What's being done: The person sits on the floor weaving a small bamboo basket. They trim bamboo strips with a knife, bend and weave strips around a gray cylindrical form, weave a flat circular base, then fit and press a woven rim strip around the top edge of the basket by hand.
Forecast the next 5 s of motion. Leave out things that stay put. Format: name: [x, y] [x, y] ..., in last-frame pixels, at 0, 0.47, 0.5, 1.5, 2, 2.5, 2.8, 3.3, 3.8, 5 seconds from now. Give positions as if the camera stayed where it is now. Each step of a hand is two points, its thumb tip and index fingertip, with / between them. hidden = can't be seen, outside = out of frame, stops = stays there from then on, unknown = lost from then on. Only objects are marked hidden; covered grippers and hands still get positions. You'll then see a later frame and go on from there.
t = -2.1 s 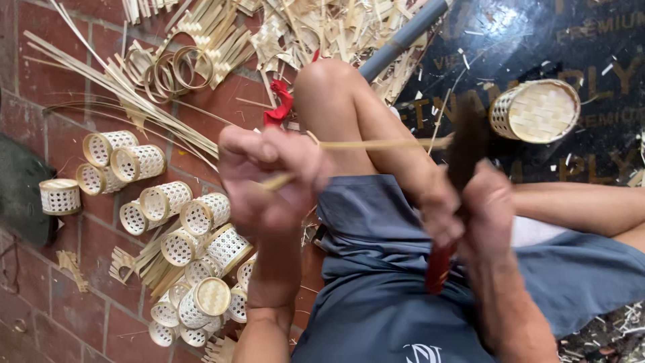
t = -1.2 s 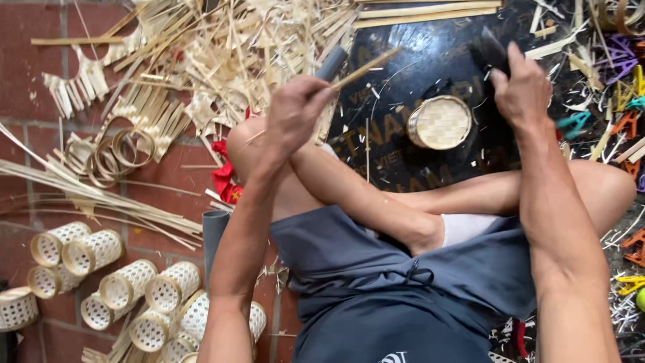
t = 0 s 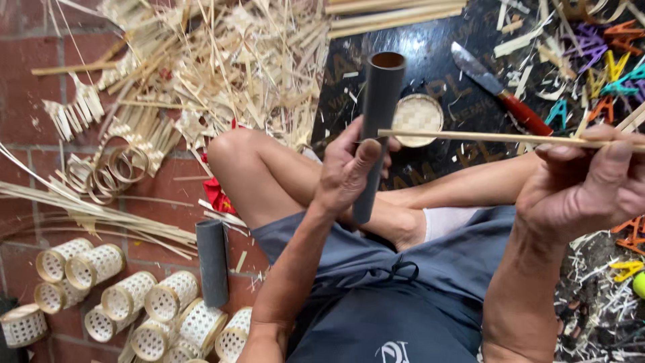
thin bamboo rim strip: [509, 139] [467, 234] [468, 240] [383, 174] [410, 248] [383, 173] [401, 171] [395, 251] [347, 170] [377, 212]
long gray plastic pipe: [376, 136] [383, 186] [382, 187] [398, 184] [404, 240] [373, 177] [375, 176] [403, 252] [333, 143] [278, 147]
left hand: [373, 145]/[386, 114] [361, 176]/[394, 176] [361, 179]/[395, 179] [390, 187]/[401, 176] [377, 222]/[425, 251] [395, 192]/[395, 149] [399, 180]/[402, 137] [394, 243]/[414, 235] [326, 152]/[341, 139] [374, 212]/[389, 207]
right hand: [615, 148]/[589, 156] [597, 281]/[573, 274] [602, 285]/[576, 281] [355, 212]/[362, 186] [501, 212]/[469, 222] [488, 169]/[486, 126] [412, 188]/[461, 135] [394, 261]/[391, 224] [357, 185]/[364, 153] [551, 276]/[567, 277]

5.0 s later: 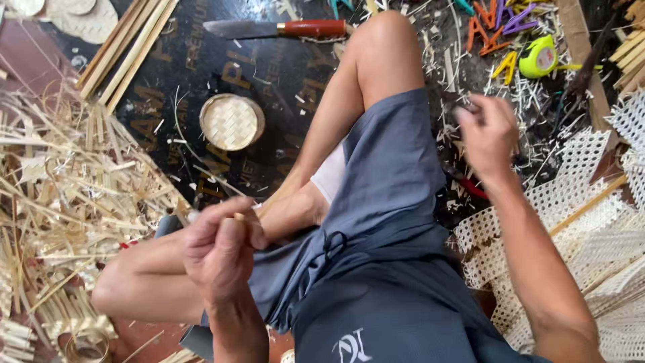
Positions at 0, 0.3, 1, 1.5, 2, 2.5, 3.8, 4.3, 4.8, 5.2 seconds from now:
thin bamboo rim strip: [238, 215] [315, 183] [251, 201] [256, 216] [257, 216] [259, 216] [217, 215] [220, 218] [222, 213] [203, 211]
dark metal cutting pliers: [468, 107] [498, 135] [321, 203] [316, 225] [324, 220] [331, 219] [292, 199] [298, 205] [357, 190] [483, 111]
left hand: [235, 218]/[247, 200] [309, 192]/[317, 185] [305, 197]/[303, 194] [301, 221]/[298, 222] [297, 224]/[299, 221] [305, 222]/[304, 219] [262, 206]/[256, 192] [260, 212]/[259, 206] [256, 221]/[249, 207] [105, 266]/[123, 250]
right hand: [456, 112]/[468, 101] [490, 141]/[508, 126] [366, 210]/[357, 200] [361, 232]/[349, 225] [366, 238]/[351, 235] [379, 241]/[379, 236] [329, 204]/[314, 196] [331, 219]/[320, 212] [379, 192]/[373, 188] [481, 113]/[492, 109]

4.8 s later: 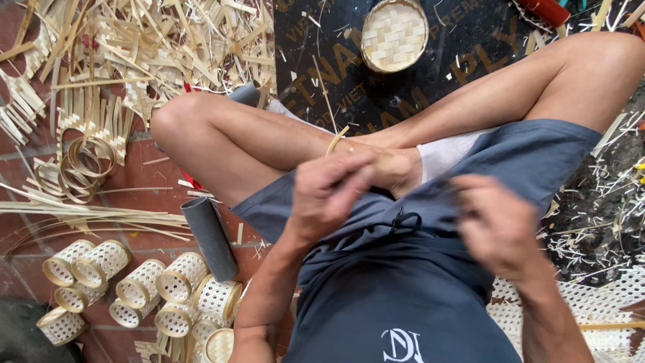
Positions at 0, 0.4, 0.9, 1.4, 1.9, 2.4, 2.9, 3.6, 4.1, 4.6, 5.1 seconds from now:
thin bamboo rim strip: [336, 144] [339, 134] [454, 140] [557, 166] [505, 124] [430, 77] [405, 28] [409, 24] stops
small woven bamboo basket: [394, 35] [394, 35] [394, 35] [396, 58] [405, 54] [401, 57] [405, 51] [410, 44] [408, 43] stops
dark metal cutting pliers: [464, 207] [604, 208] [595, 212] stops
left hand: [363, 175]/[367, 156] [214, 124]/[241, 120] [339, 83]/[353, 71] [405, 29]/[406, 28] [379, 48]/[399, 28] [367, 133]/[374, 122] [391, 95]/[397, 82] [392, 102]/[403, 81] [391, 89]/[396, 74] [386, 96]/[394, 79] [387, 93]/[395, 77]
right hand: [476, 221]/[474, 213] [596, 206]/[611, 211] [589, 117]/[561, 104] outside [608, 108]/[581, 110] [431, 134]/[433, 118] [415, 102]/[412, 88] [421, 99]/[420, 89] [419, 98]/[417, 86] [403, 71]/[402, 61] [403, 72]/[401, 63]

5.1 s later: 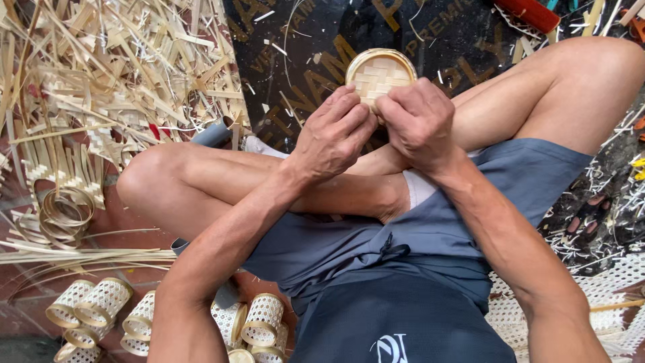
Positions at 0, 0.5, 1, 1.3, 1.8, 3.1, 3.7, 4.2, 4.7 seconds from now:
thin bamboo rim strip: [381, 53] [377, 51] [377, 52] [383, 79] hidden [379, 83] [380, 83] [380, 73] [378, 80]
left hand: [367, 130]/[374, 114] [365, 130]/[372, 112] [363, 122]/[370, 111] [362, 125]/[371, 113] [365, 121]/[367, 114] [368, 125]/[375, 109] [363, 130]/[376, 112] [355, 96]/[340, 51] [347, 98]/[342, 92]
right hand: [382, 106]/[379, 99] [396, 128]/[388, 117] [390, 120]/[386, 115] [403, 123]/[391, 117] [398, 117]/[398, 115] [392, 108]/[400, 101] [397, 106]/[401, 102] [401, 90]/[404, 49] [416, 77]/[423, 46]

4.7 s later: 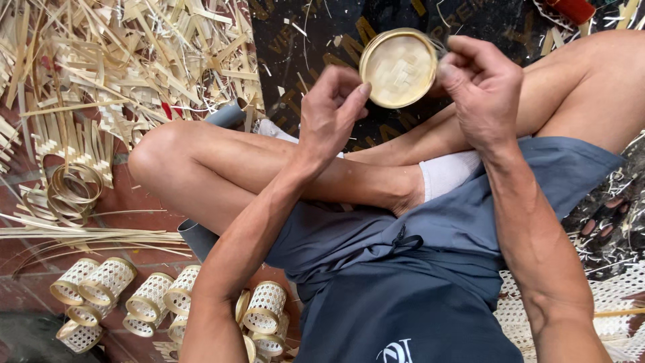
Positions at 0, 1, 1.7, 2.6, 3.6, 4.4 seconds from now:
small woven bamboo basket: [398, 68] [402, 55] [388, 57] [396, 67] [393, 66] [401, 65]
left hand: [366, 85]/[360, 79] [372, 64]/[369, 41] [336, 77]/[349, 65] [382, 31]/[378, 6] [380, 36]/[375, 33] [383, 30]/[376, 39]
right hand: [438, 66]/[448, 34] [435, 48]/[431, 41] [420, 61]/[420, 28] [413, 35]/[409, 23] [413, 28]/[414, 28] [419, 38]/[424, 39]

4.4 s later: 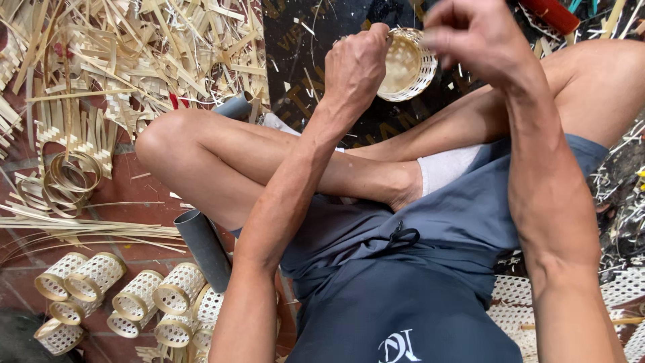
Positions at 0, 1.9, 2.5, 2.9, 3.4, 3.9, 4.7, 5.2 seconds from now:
long gray plastic pipe: [232, 108] hidden [432, 62] [426, 62] [432, 101] [434, 81] [425, 103] [423, 68]
small woven bamboo basket: [403, 65] [399, 63] [397, 67] [398, 64] [395, 68] [390, 73] [393, 67] [397, 63]
left hand: [387, 31]/[380, 39] [372, 41]/[368, 50] [370, 53]/[363, 62] [372, 45]/[364, 58] [375, 46]/[363, 57] [370, 53]/[365, 59] [369, 46]/[363, 61] [373, 46]/[369, 57]

